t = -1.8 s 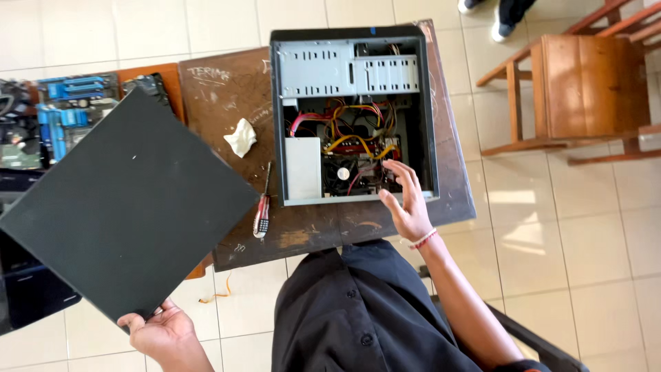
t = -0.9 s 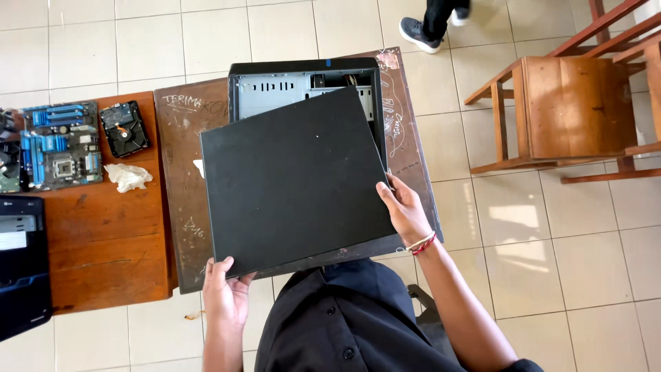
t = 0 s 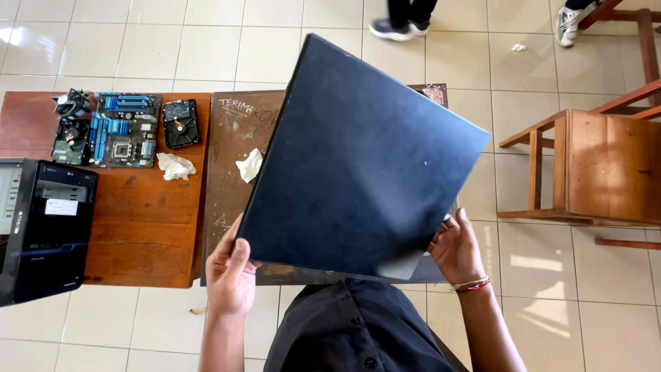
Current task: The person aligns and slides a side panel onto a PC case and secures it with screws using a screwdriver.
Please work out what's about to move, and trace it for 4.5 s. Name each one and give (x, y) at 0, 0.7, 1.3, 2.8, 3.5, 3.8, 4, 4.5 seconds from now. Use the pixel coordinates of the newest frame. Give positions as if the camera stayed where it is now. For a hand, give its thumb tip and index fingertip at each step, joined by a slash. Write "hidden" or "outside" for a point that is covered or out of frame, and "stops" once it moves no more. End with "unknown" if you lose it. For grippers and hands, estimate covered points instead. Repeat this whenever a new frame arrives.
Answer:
black side panel: (356, 165) (367, 200) (345, 192) (349, 173) (347, 166) (347, 165) (345, 165) (341, 168)
left hand: (245, 242)/(244, 215) (303, 234)/(295, 219) (275, 205)/(269, 192) (311, 249)/(289, 214) (311, 245)/(261, 202) (295, 241)/(264, 205) (296, 241)/(264, 207) (275, 231)/(271, 209)
right hand: (459, 212)/(442, 222) (397, 268)/(388, 264) (408, 267)/(420, 244) (394, 260)/(410, 237) (394, 250)/(408, 228) (396, 246)/(412, 225) (394, 249)/(410, 229) (399, 248)/(415, 228)

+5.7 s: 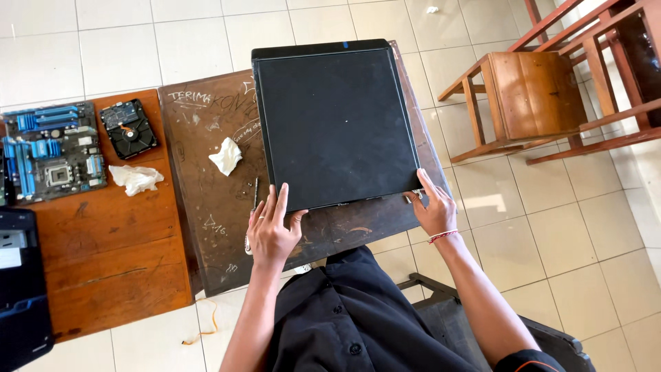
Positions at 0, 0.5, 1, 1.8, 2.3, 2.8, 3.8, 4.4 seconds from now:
black side panel: (337, 128) (338, 127) (336, 128) (334, 126) (332, 127) (328, 123) (325, 119) (329, 133)
left hand: (307, 210)/(286, 187) (305, 207)/(292, 191) (304, 207)/(290, 193) (289, 209)/(272, 181) (288, 211)/(278, 187) (240, 208)/(237, 201) (250, 188)/(242, 191) (249, 254)/(248, 252)
right hand: (403, 194)/(417, 171) (402, 193)/(416, 173) (403, 192)/(414, 173) (402, 190)/(403, 171) (344, 209)/(329, 164) (304, 212)/(289, 177) (264, 174)/(261, 131) (284, 190)/(279, 176)

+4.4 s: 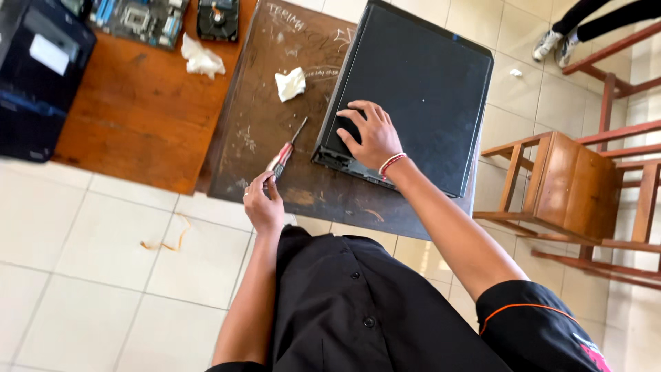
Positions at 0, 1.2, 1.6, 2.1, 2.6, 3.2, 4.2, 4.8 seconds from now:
black side panel: (413, 98) (407, 113) stops
left hand: (273, 176)/(272, 173) (340, 161)/(332, 160) (340, 159)/(331, 158) (340, 155)/(330, 156) (337, 154)/(330, 155) (342, 156)/(340, 159) stops
right hand: (341, 131)/(343, 115) (356, 165)/(349, 140) stops

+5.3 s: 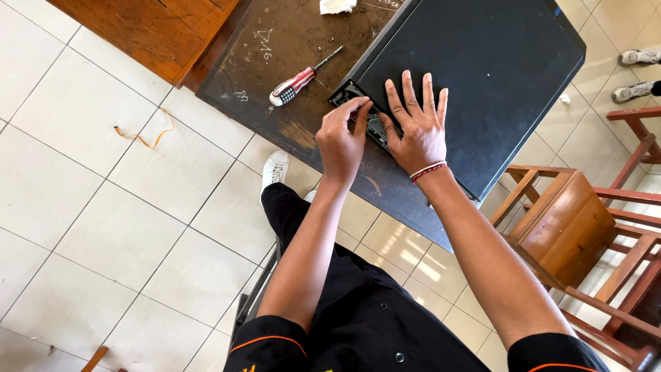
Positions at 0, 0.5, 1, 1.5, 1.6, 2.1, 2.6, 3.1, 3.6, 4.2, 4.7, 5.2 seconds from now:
red and white screwdriver: (306, 76) (306, 76) (306, 76) (306, 76) (306, 76) (306, 76) (306, 76) (306, 76) (306, 76) (306, 76) (309, 75) (311, 118)
left hand: (369, 103)/(367, 100) (370, 99)/(359, 99) (368, 101)/(362, 102) (364, 104)/(362, 103) (365, 104)/(363, 102) (364, 99)/(351, 93) (367, 99)/(343, 85) (369, 104)/(341, 85) (367, 99)/(344, 90) (358, 99)/(342, 94) (296, 86)/(305, 68) (307, 130)/(303, 112)
right hand: (379, 113)/(386, 82) (373, 107)/(377, 76) (371, 104)/(368, 79) (377, 106)/(369, 80) (378, 108)/(368, 80) (376, 107)/(369, 82) (372, 102)/(369, 81) stops

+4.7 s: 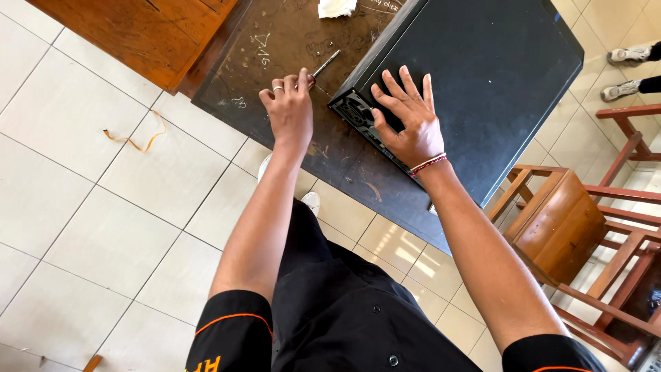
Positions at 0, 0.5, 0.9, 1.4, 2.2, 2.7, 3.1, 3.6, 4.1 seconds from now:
red and white screwdriver: (308, 81) (312, 127) (334, 164) (335, 160) (336, 160) (341, 158) stops
left hand: (294, 92)/(304, 73) (309, 139)/(304, 120) (331, 172)/(332, 156) (331, 167)/(334, 153) (335, 165)/(331, 151) (340, 177)/(331, 145) (335, 184)/(323, 177) (340, 187)/(331, 183) (340, 188)/(328, 178)
right hand: (378, 108)/(373, 90) (373, 110)/(369, 89) (377, 109)/(372, 91) (377, 109)/(371, 91) (380, 119)/(372, 95) (335, 150)/(328, 149) (344, 154)/(328, 145) (338, 162)/(329, 146) (339, 159)/(327, 145)

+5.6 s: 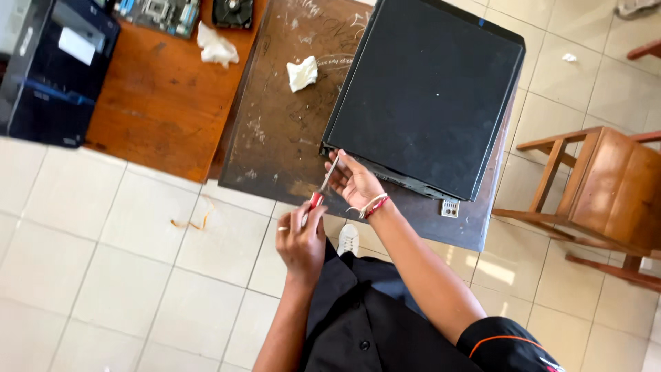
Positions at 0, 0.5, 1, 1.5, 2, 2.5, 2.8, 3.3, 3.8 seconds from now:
red and white screwdriver: (318, 194) (267, 173) (289, 145) (326, 160) stops
left hand: (315, 211)/(322, 212) (261, 191)/(261, 187) (279, 158)/(277, 155) (311, 133)/(307, 119) (302, 136)/(310, 119) (295, 92)/(301, 88) (320, 113)/(318, 107) (312, 112)/(314, 109) (382, 161)/(382, 158)
right hand: (339, 154)/(335, 152) (341, 157)/(337, 157) (345, 154)/(343, 155) (366, 188)/(365, 189) (369, 203)/(373, 205) (368, 209)/(377, 207) (364, 212)/(375, 205) (366, 213)/(374, 205) (401, 207)/(405, 200)

